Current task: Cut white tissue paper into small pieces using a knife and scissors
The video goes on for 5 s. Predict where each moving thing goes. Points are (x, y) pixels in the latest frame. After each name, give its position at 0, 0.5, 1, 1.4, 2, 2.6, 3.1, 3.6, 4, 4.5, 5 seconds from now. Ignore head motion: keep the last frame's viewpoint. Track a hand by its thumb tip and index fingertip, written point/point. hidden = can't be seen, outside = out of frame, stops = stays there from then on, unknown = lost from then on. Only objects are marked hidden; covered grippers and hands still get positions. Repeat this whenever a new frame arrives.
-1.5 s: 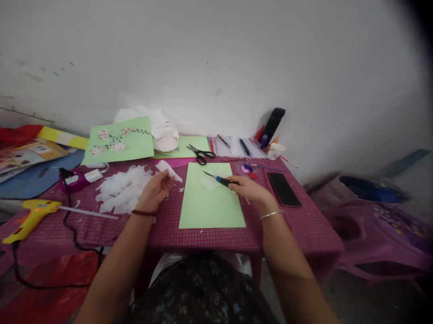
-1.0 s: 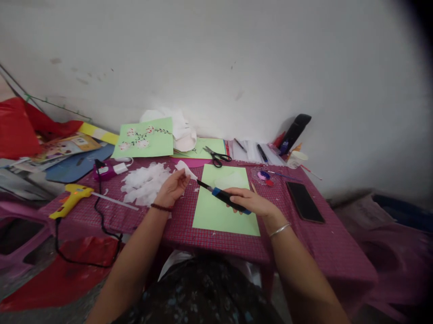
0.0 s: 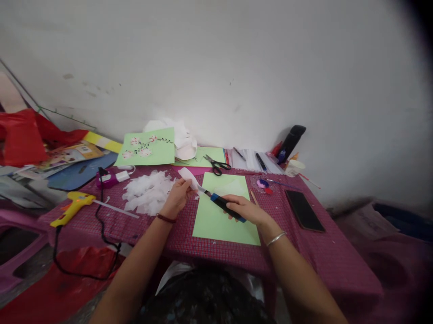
folded white tissue strip: (189, 179) (189, 178) (189, 178) (191, 179) (192, 177) (193, 179) (190, 178) (191, 178) (197, 184) (196, 184) (192, 186)
left hand: (194, 180)/(193, 182) (193, 179)/(191, 181) (195, 180)/(193, 182) (196, 179)/(194, 182) (203, 188)/(199, 183) (204, 190)/(201, 186) (202, 190)/(199, 187) (201, 192)/(200, 189) (208, 196)/(208, 186) (205, 193)/(202, 195) (202, 194)/(199, 195)

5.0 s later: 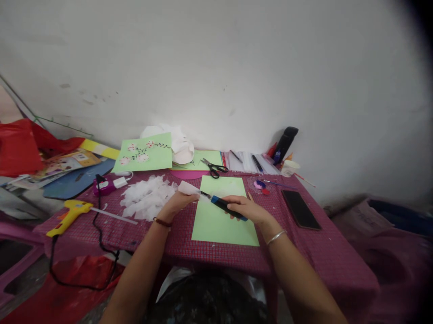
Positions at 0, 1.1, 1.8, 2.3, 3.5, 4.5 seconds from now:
folded white tissue strip: (190, 190) (198, 188) (196, 190) (197, 191) (201, 192) (207, 197)
left hand: (200, 197)/(197, 198) (199, 191)/(197, 195) (204, 195)/(200, 194) (200, 193)/(197, 193) (202, 191)/(199, 189) (204, 194)/(199, 199)

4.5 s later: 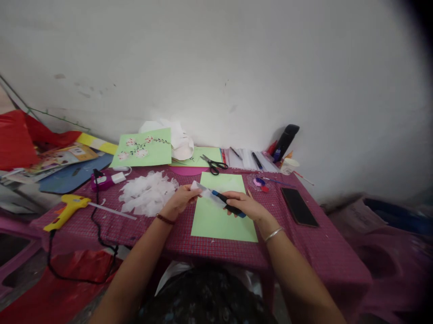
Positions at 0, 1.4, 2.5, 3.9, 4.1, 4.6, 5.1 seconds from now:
blue and black utility knife: (225, 201) (226, 203) (234, 193) (244, 185) (232, 185) (235, 192) (235, 192)
folded white tissue strip: (206, 193) (200, 193) (191, 196) (227, 199) (221, 219) (216, 212) (217, 209)
left hand: (204, 191)/(199, 196) (200, 193)/(195, 196) (185, 196)/(181, 200) (215, 201)/(217, 203) (205, 218)/(206, 221) (211, 207)/(203, 213) (203, 213)/(205, 214)
right hand: (226, 203)/(217, 198) (229, 205)/(221, 200) (240, 197)/(232, 191) (245, 187)/(239, 179) (237, 192)/(234, 186) (216, 215)/(213, 200) (228, 210)/(227, 213)

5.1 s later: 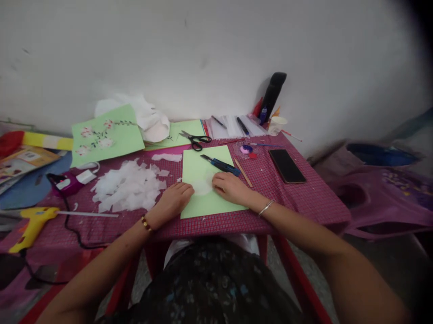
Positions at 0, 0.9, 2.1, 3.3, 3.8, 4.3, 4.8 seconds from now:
blue and black utility knife: (221, 165) (221, 165) (221, 165) (221, 165) (214, 165) (209, 182) (210, 182)
folded white tissue strip: (203, 188) (200, 189) (200, 189) (193, 180) (159, 160) (166, 160) (168, 160)
left hand: (189, 196)/(192, 195) (185, 193)/(183, 201) (187, 191)/(183, 194) (194, 187)/(183, 189) (166, 160)/(160, 162) (168, 159)/(164, 161) (170, 161)/(167, 162)
right hand: (215, 187)/(214, 190) (214, 185)/(217, 190) (213, 183)/(214, 180) (206, 165)/(201, 161) (219, 170)/(214, 161) (207, 184)/(201, 180) (208, 182)/(201, 178)

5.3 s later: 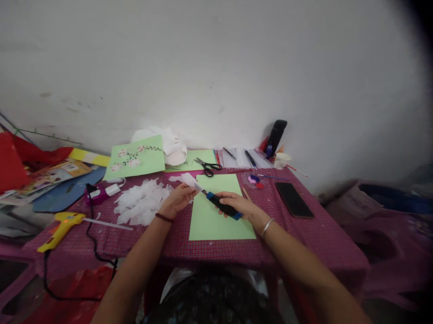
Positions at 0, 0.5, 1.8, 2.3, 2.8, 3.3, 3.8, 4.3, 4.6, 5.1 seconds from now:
folded white tissue strip: (191, 182) (186, 182) (182, 184) (182, 185) (181, 186) (184, 187) (194, 188) (187, 183) (187, 184) (186, 189)
left hand: (197, 189)/(192, 186) (198, 191)/(195, 189) (193, 195)/(189, 196) (197, 197)/(192, 200) (195, 199)/(192, 198) (200, 199)/(197, 201) (193, 184)/(196, 189) (196, 186)/(198, 188) (201, 190)/(199, 191) (195, 193)/(192, 199)

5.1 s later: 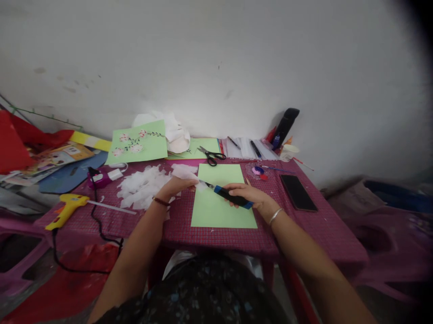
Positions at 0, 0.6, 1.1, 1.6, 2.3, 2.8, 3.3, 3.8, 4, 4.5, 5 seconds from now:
left hand: (198, 181)/(195, 188) (203, 190)/(195, 194) (198, 189)/(195, 188) (202, 191)/(200, 188) (204, 192)/(201, 190) (205, 192)/(204, 191) (201, 181)/(200, 180) (200, 176)/(195, 177) (202, 178)/(200, 178) (203, 180)/(199, 182) (202, 179)/(200, 178)

